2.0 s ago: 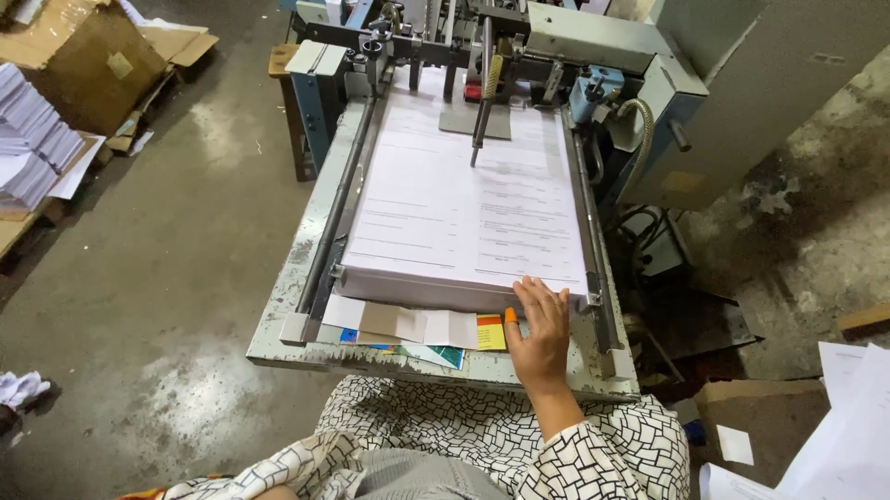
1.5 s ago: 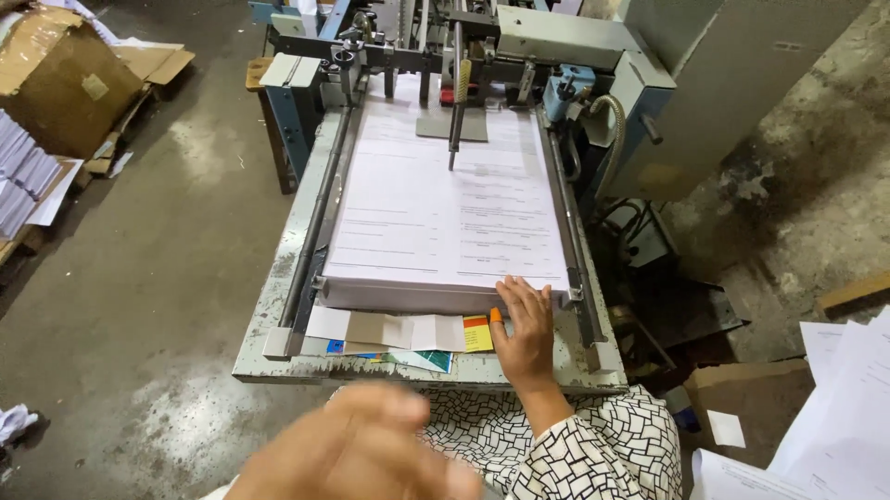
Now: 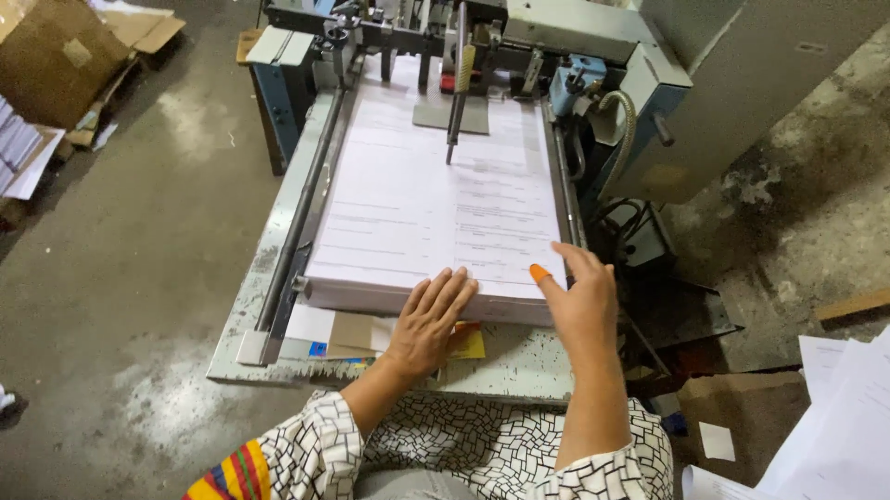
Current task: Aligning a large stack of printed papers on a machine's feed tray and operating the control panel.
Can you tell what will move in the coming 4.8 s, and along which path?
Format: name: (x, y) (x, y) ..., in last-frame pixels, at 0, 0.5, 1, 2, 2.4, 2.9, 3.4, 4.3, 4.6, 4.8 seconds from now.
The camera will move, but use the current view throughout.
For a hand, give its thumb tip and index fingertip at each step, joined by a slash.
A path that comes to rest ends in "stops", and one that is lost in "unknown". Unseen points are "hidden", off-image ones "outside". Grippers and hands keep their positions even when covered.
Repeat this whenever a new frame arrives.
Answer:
right hand: (535, 272)/(555, 247) (543, 298)/(581, 253) (537, 290)/(580, 253) (544, 275)/(582, 260) (542, 283)/(582, 258) (541, 291)/(582, 259) (539, 287)/(581, 258) (539, 281)/(580, 260) (549, 273)/(581, 260) (548, 274)/(580, 259)

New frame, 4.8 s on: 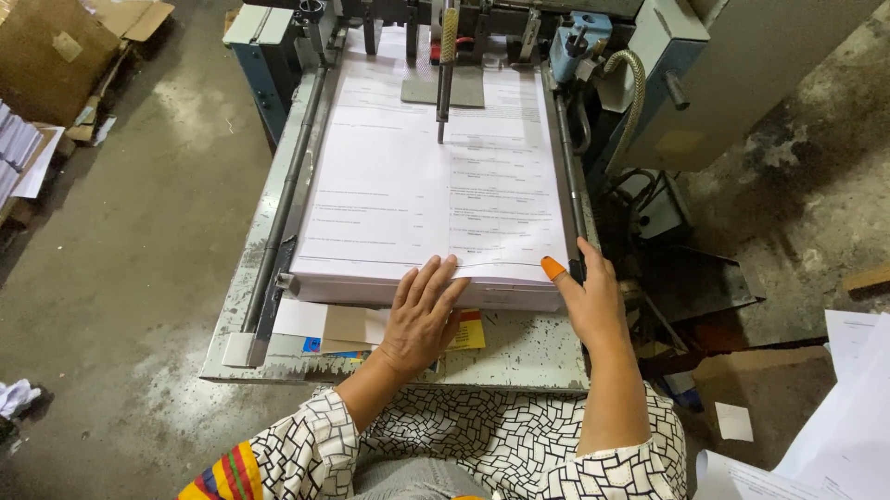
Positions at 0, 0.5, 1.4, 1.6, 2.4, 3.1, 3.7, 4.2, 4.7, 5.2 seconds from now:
left hand: (457, 309)/(468, 277) (456, 308)/(470, 273) (463, 317)/(481, 284) (465, 320)/(484, 285) (459, 315)/(473, 280) (457, 312)/(471, 279) (457, 313)/(473, 278) (455, 312)/(473, 279) (458, 315)/(476, 280) (462, 314)/(482, 282)
right hand: (546, 262)/(581, 242) (545, 262)/(582, 243) (532, 275)/(581, 244) (536, 277)/(584, 242) (538, 269)/(582, 243) (543, 266)/(581, 244) (541, 267)/(582, 244) (534, 278)/(583, 245) stops

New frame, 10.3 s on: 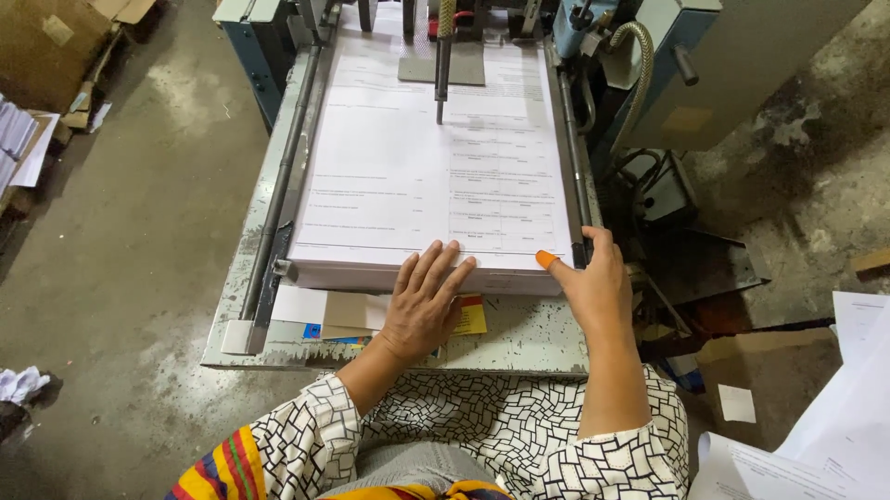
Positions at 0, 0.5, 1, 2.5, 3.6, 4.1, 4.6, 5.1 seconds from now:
right hand: (537, 258)/(584, 235) (542, 255)/(586, 234) (540, 254)/(586, 234) (543, 254)/(583, 228) (545, 262)/(559, 182) (537, 258)/(565, 168) (542, 258)/(566, 176) (543, 256)/(567, 175)

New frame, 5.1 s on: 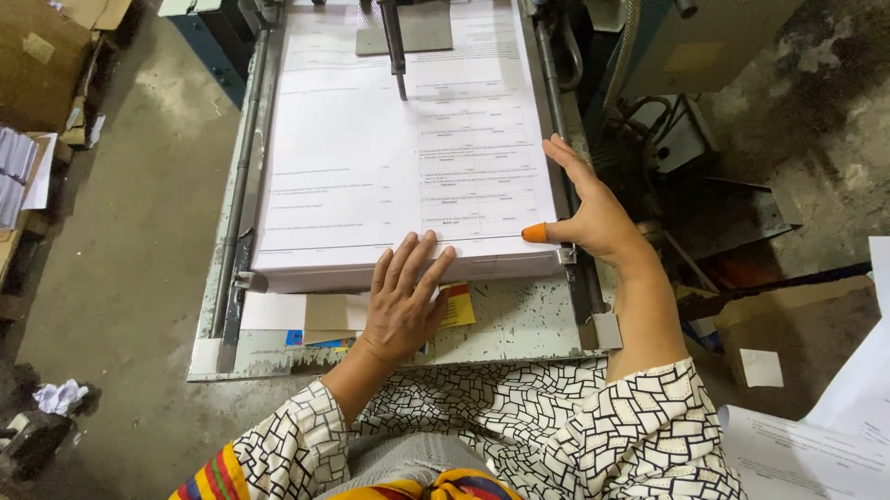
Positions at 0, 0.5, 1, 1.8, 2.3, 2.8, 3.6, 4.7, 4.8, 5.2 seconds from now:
right hand: (523, 240)/(543, 145) (517, 240)/(546, 144) (519, 234)/(546, 146) (517, 238)/(544, 145) (520, 236)/(546, 146) (530, 242)/(550, 144) (517, 241)/(546, 146) (679, 215)/(668, 217) (675, 226)/(663, 229) (633, 245)/(627, 252)

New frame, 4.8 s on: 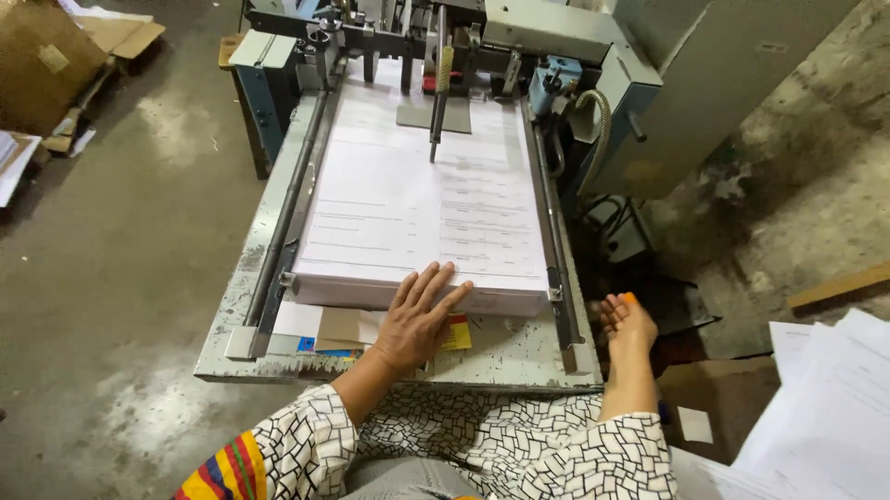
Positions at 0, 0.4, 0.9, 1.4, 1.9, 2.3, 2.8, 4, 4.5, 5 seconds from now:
right hand: (629, 294)/(620, 296) (597, 306)/(591, 313) (611, 304)/(597, 314) (604, 318)/(605, 321) (604, 319)/(603, 317) (602, 315)/(605, 313) (606, 315)/(610, 313) (652, 358)/(642, 358) outside outside

